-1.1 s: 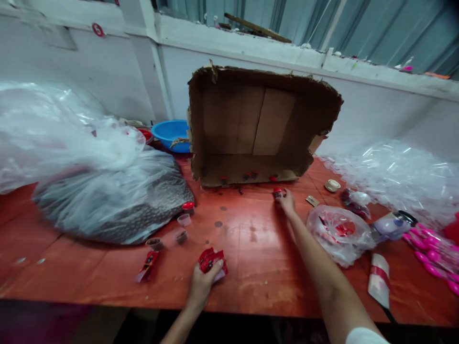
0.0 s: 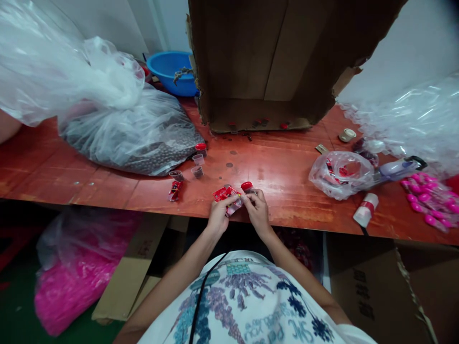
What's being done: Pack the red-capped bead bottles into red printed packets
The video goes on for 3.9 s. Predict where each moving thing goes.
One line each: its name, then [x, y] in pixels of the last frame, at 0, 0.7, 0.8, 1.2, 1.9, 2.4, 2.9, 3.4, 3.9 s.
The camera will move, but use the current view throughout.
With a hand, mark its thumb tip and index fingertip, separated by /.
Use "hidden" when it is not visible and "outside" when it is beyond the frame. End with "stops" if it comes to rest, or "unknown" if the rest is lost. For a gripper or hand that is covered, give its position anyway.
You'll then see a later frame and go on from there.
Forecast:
red-capped bead bottle: [248, 191] [247, 200] [248, 199] [249, 201] stops
left hand: [239, 196]/[235, 194] [233, 189]/[230, 188] [233, 190]/[230, 188] [233, 189]/[230, 187] [236, 190]/[231, 188] [235, 188]/[230, 186] [238, 190]/[233, 189] [244, 196]/[239, 193] [248, 202]/[239, 189]
right hand: [245, 197]/[241, 200] [245, 206]/[247, 191] [246, 206]/[248, 192] [247, 208]/[250, 193] [249, 207]/[252, 193] [248, 209]/[251, 196] [247, 208]/[251, 195] [248, 209]/[247, 194] [247, 209]/[246, 197]

